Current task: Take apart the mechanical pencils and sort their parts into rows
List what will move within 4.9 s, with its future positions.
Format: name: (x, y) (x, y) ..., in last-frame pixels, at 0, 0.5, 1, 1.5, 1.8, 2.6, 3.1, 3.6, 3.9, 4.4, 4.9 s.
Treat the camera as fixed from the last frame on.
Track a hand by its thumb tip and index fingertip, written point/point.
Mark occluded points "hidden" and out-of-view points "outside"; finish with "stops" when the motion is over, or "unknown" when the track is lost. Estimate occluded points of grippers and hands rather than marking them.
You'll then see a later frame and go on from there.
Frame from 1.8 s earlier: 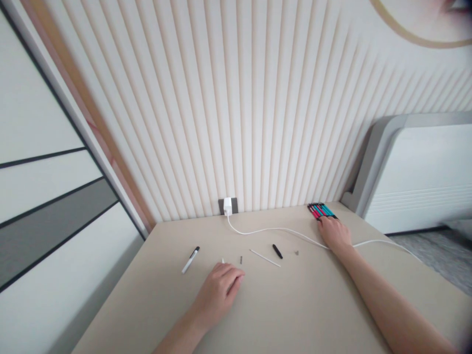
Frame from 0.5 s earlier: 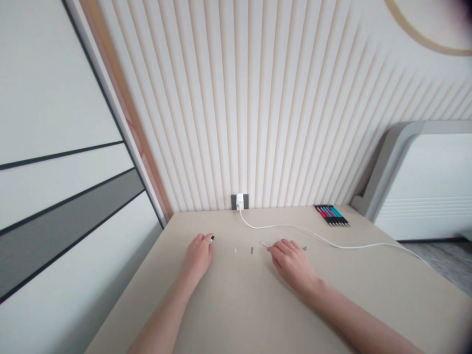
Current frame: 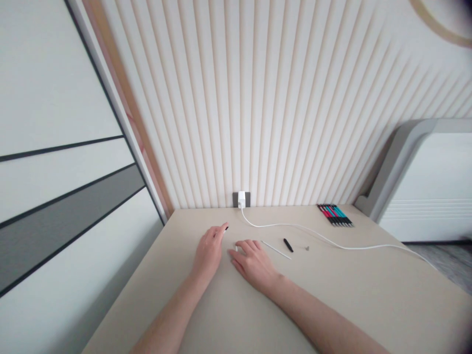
white pencil barrel with black clip: (223, 231) (229, 235) (232, 236) (243, 239) (244, 239) (247, 243) (247, 245) (249, 248) (248, 246) (243, 239) (241, 240)
small white plastic plunger: (237, 249) (241, 252) (247, 256) (257, 240) hidden hidden hidden hidden hidden hidden hidden
thin white inner tube: (277, 250) (277, 250) (277, 250) (277, 250) (277, 250) (277, 250) (277, 250) (277, 250) (277, 250) (277, 250) (265, 242)
left hand: (220, 237)/(229, 225) (228, 239)/(233, 230) (230, 236)/(226, 228) (238, 242)/(235, 241) (238, 243)/(238, 239) (239, 249)/(246, 245) (242, 251)/(246, 246) (246, 257)/(251, 249) (245, 253)/(247, 249) (236, 245)/(239, 242) (235, 244)/(237, 243)
right hand: (235, 262)/(231, 255) (241, 265)/(241, 269) (251, 257)/(245, 256) (260, 242)/(257, 238) (260, 242)/(258, 238) (260, 245)/(255, 239) (261, 245)/(256, 241) (262, 245)/(256, 241) (263, 246)/(256, 241) (271, 245)/(268, 246) (272, 242)/(272, 248)

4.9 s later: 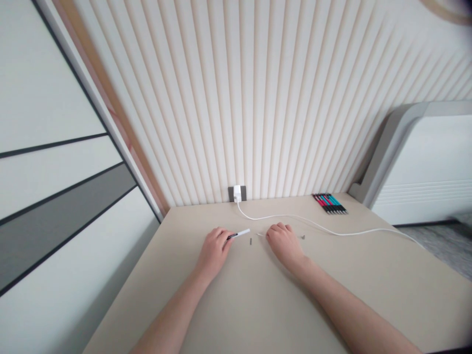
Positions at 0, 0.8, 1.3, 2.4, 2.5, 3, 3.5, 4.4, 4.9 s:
small metal spring: (251, 241) (251, 241) (251, 241) (251, 241) (251, 241) (251, 241) (252, 244) (263, 225) (264, 223)
thin white inner tube: (262, 235) (263, 226) (263, 225) (255, 235) (254, 234) (249, 225) stops
left hand: (233, 238)/(236, 237) (236, 242)/(239, 241) (236, 241)/(239, 239) (232, 238)/(234, 237) (231, 236)/(232, 235) (227, 232)/(228, 230) stops
right hand: (269, 234)/(270, 240) (268, 221)/(269, 221) (265, 224)/(266, 223) (257, 234)/(257, 243) (257, 235)/(257, 232) (253, 248)/(248, 249) (255, 247)/(253, 253) (267, 226)/(260, 224) (268, 225)/(261, 224)

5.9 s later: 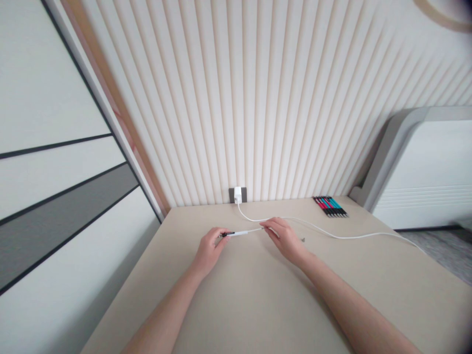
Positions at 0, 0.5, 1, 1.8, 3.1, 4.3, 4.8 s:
white pencil barrel with black clip: (235, 234) (239, 237) (237, 237) (235, 232) (237, 233) (242, 241) (243, 242)
black pencil grip section: hidden hidden hidden (281, 232) (274, 226) (264, 240) (266, 240)
left hand: (228, 236)/(230, 234) (233, 241)/(236, 238) (231, 238)/(234, 237) (231, 236)/(234, 233) (232, 237)/(235, 234) (237, 244)/(239, 241) (238, 244)/(240, 242)
right hand: (267, 230)/(259, 227) (264, 234)/(257, 230) (263, 235)/(259, 229) (280, 233)/(274, 229) (281, 223)/(278, 225) (269, 236)/(269, 243) (270, 235)/(274, 253)

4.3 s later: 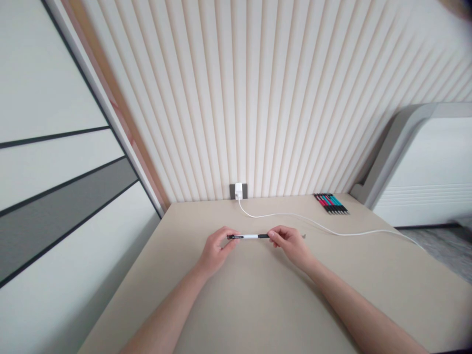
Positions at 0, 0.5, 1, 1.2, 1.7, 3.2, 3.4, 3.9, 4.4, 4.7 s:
right hand: (269, 232)/(269, 239) (271, 231)/(274, 249) (269, 235)/(267, 237) (270, 233)/(274, 248) (270, 231)/(269, 238) (272, 230)/(276, 249) (271, 233)/(267, 233) (272, 231)/(272, 245) (272, 232)/(277, 251) (269, 238)/(266, 233)

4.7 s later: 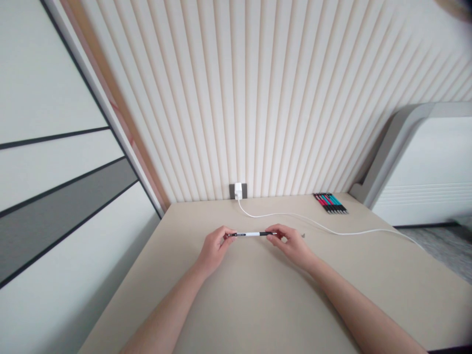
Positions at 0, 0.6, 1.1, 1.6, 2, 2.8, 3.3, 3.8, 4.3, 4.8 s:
silver cone tip: (303, 236) (303, 236) (303, 235) (302, 233) (277, 223) (273, 228) (272, 231) (272, 231) (272, 235) (271, 237)
right hand: (268, 237)/(265, 232) (268, 236)/(265, 238) (300, 231)/(302, 226) (307, 234)/(305, 237) (280, 222)/(277, 224) (272, 231)/(271, 229) (273, 227)/(269, 237) (273, 228)/(270, 237) (271, 233)/(274, 250) (271, 232)/(269, 248)

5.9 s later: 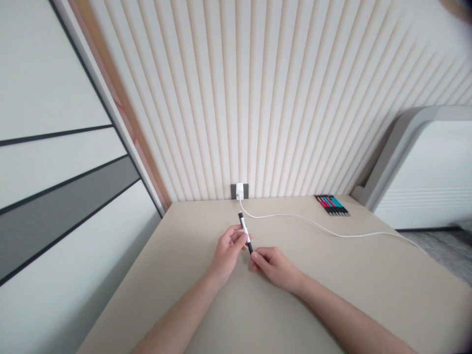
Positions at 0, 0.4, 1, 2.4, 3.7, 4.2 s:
white pencil barrel with black clip: (244, 227) (260, 243) (260, 241) (257, 238) (246, 228) (239, 230)
black pencil grip section: (250, 249) (257, 268) (259, 266) (257, 263) (253, 249) (257, 237)
silver cone tip: (261, 266) (256, 279) (259, 276) (257, 273) (255, 257) hidden
left hand: (248, 234)/(247, 230) (262, 250)/(260, 246) (265, 253)/(262, 258) (262, 247)/(261, 253) (252, 238)/(255, 239) (247, 235)/(249, 231)
right hand: (253, 253)/(254, 271) (261, 242)/(260, 224) (260, 242)/(259, 226) (259, 244)/(256, 223) (259, 246)/(258, 221) (265, 240)/(260, 241)

